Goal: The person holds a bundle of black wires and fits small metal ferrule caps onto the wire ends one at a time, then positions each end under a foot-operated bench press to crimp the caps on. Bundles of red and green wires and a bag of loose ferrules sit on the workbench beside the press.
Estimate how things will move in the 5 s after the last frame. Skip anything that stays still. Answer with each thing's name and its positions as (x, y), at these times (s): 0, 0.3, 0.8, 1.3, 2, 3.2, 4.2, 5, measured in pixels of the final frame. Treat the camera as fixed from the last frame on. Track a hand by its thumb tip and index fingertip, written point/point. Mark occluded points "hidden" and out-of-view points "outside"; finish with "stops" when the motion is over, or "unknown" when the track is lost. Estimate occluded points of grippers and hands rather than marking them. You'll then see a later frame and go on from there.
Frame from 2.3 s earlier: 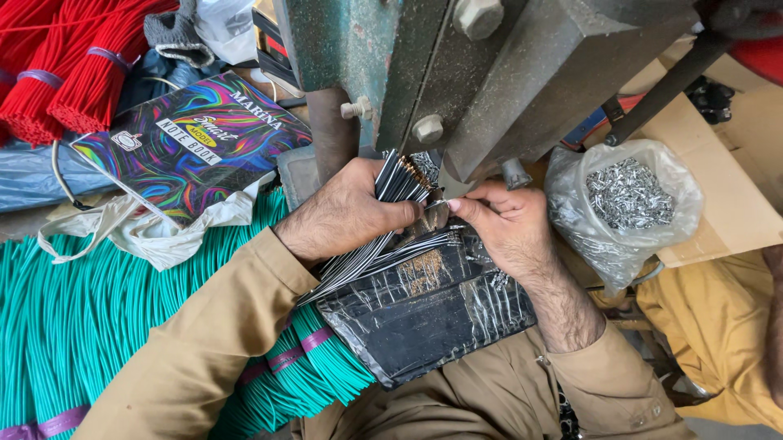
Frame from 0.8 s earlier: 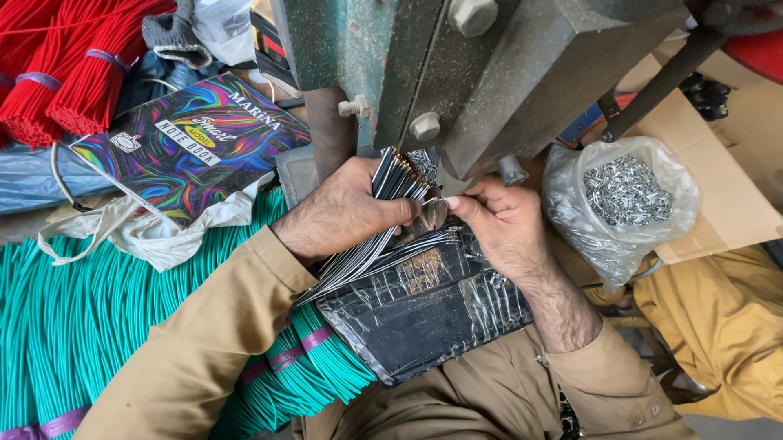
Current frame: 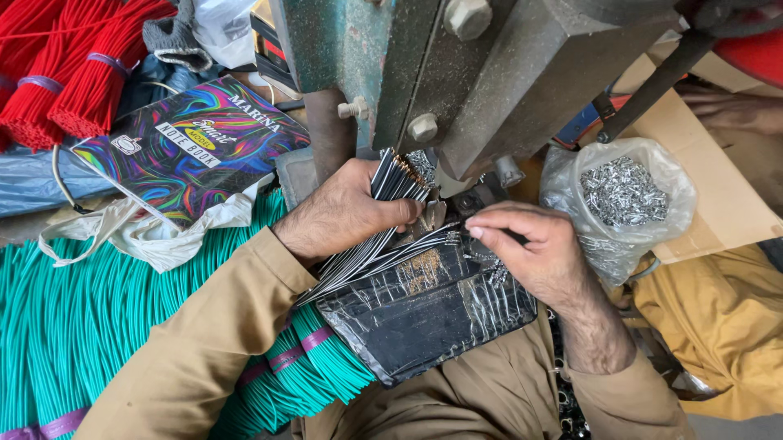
small metal ferrule: hidden (465, 246) (449, 199) hidden hidden hidden hidden hidden
small metal ferrule: hidden hidden hidden hidden (474, 249) (441, 198) hidden hidden
small metal ferrule: hidden hidden hidden hidden hidden hidden (496, 244) (492, 216)
right hand: (476, 236)/(470, 226) (476, 249)/(472, 241) (458, 201)/(455, 195) (453, 203)/(451, 202) (482, 252)/(481, 242) (453, 203)/(452, 200) (502, 245)/(500, 236) (502, 225)/(494, 209)

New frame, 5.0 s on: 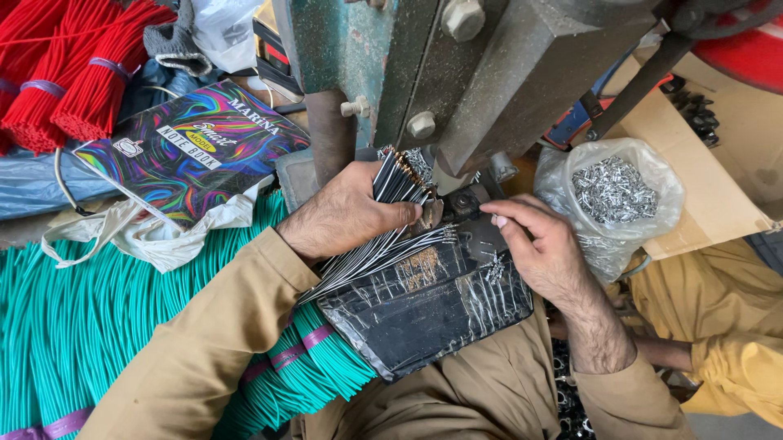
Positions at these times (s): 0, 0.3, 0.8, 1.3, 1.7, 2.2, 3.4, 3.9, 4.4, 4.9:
small metal ferrule: (488, 215) (466, 192) (439, 200) (439, 202) (457, 218) hidden hidden hidden hidden hidden
small metal ferrule: hidden hidden hidden hidden hidden hidden hidden (481, 240) (485, 218) (445, 197)
right hand: (498, 225)/(489, 208) (474, 200)/(469, 193) (449, 202)/(444, 196) (448, 202)/(446, 200) (471, 217)/(467, 206) (492, 233)/(491, 225) (448, 203)/(449, 203) (491, 243)/(484, 232) (497, 222)/(486, 212) (462, 201)/(459, 192)

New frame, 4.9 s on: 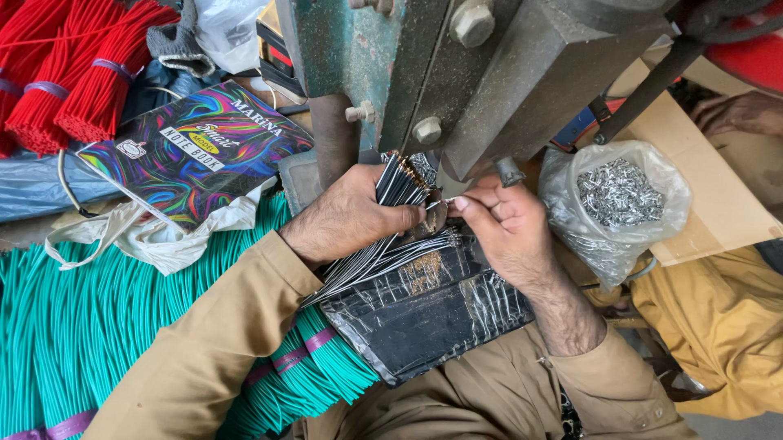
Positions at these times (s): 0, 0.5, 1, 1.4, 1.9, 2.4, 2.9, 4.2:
small metal ferrule: hidden hidden hidden hidden (488, 243) (488, 243) (495, 244) (468, 200)
right hand: (466, 203)/(462, 194) (453, 204)/(450, 200) (452, 206)/(448, 200) (496, 257)/(492, 240) (517, 255)/(506, 245) (510, 252)/(503, 237) (504, 251)/(505, 242) (480, 204)/(472, 195)

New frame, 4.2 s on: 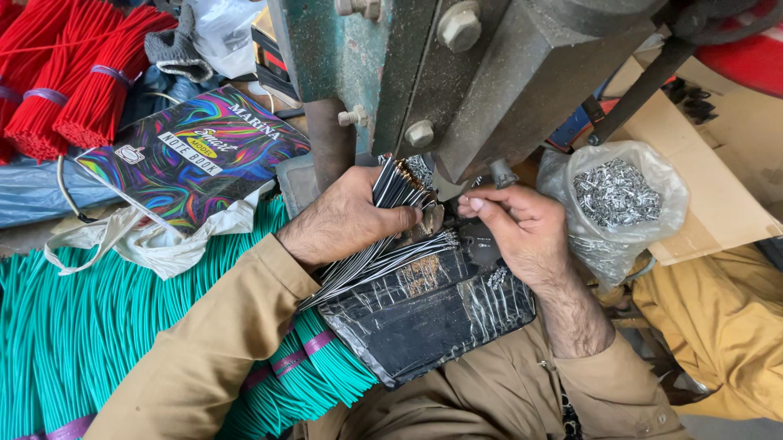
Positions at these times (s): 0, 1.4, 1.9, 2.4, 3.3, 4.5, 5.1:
small metal ferrule: hidden (485, 243) (488, 228) (448, 204) (451, 220) hidden hidden
small metal ferrule: hidden hidden hidden hidden hidden (440, 205) (450, 220)
right hand: (478, 205)/(469, 196) (501, 238)/(493, 226) (494, 235)/(489, 228) (460, 204)/(453, 197) (467, 223)/(460, 214) (451, 206)/(447, 202) (467, 228)/(461, 219)

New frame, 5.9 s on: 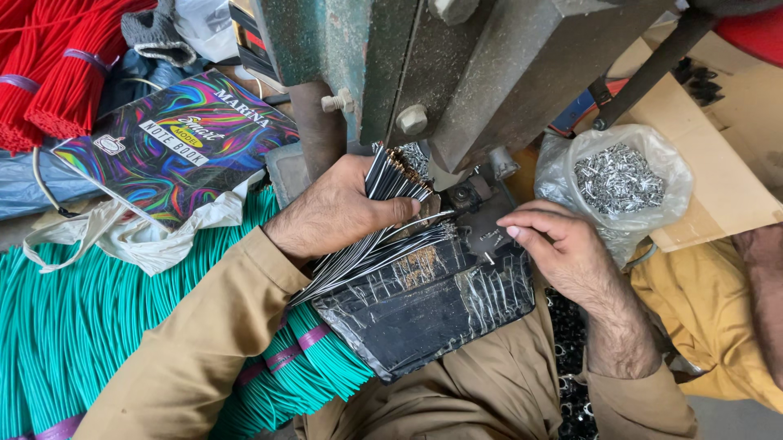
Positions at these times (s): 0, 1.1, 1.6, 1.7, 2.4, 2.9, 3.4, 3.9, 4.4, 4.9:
small metal ferrule: (504, 229) (490, 212) (439, 194) (438, 193) hidden hidden hidden hidden hidden hidden
small metal ferrule: hidden hidden hidden hidden (478, 221) (469, 198) (438, 193) (454, 214) hidden hidden
small metal ferrule: hidden hidden hidden hidden hidden hidden hidden hidden (486, 211) (447, 193)
right hand: (511, 232)/(502, 222) (498, 212)/(491, 206) (451, 194)/(449, 190) (450, 196)/(446, 191) (486, 229)/(478, 217) (480, 200)/(473, 193) (449, 195)/(446, 191) (470, 221)/(461, 211) (496, 221)/(486, 207) (454, 194)/(451, 188)

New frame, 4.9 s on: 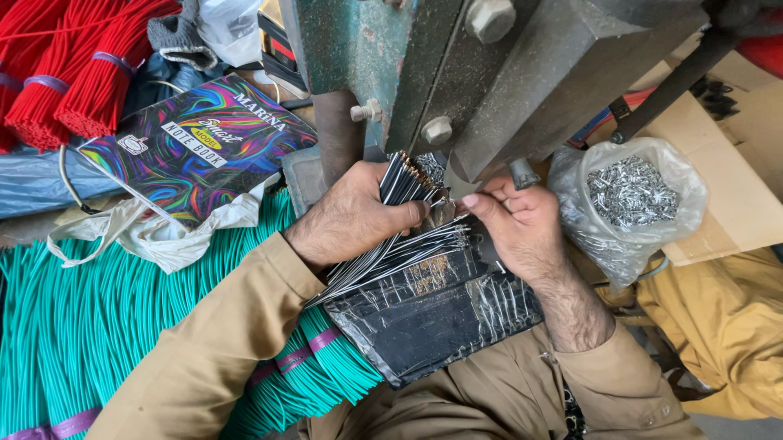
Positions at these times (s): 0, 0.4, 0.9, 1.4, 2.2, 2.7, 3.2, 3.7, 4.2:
small metal ferrule: hidden hidden (497, 262) (481, 204) (448, 201) hidden hidden hidden hidden
small metal ferrule: hidden hidden hidden hidden hidden (484, 286) (474, 196) (451, 202) (462, 230)
left hand: (425, 212)/(425, 211) (421, 213)/(422, 212) (428, 215)/(433, 213) (426, 215)/(423, 220) (420, 214)/(424, 209) (427, 218)/(431, 215) (425, 216)/(423, 215) (424, 214)/(425, 215) (433, 228)/(431, 217)
right hand: (466, 201)/(463, 196) (463, 205)/(462, 203) (505, 270)/(499, 253) (491, 211)/(483, 199) (461, 205)/(458, 201) (495, 290)/(485, 275) (484, 203)/(477, 199) (461, 204)/(460, 202) (485, 227)/(479, 218)

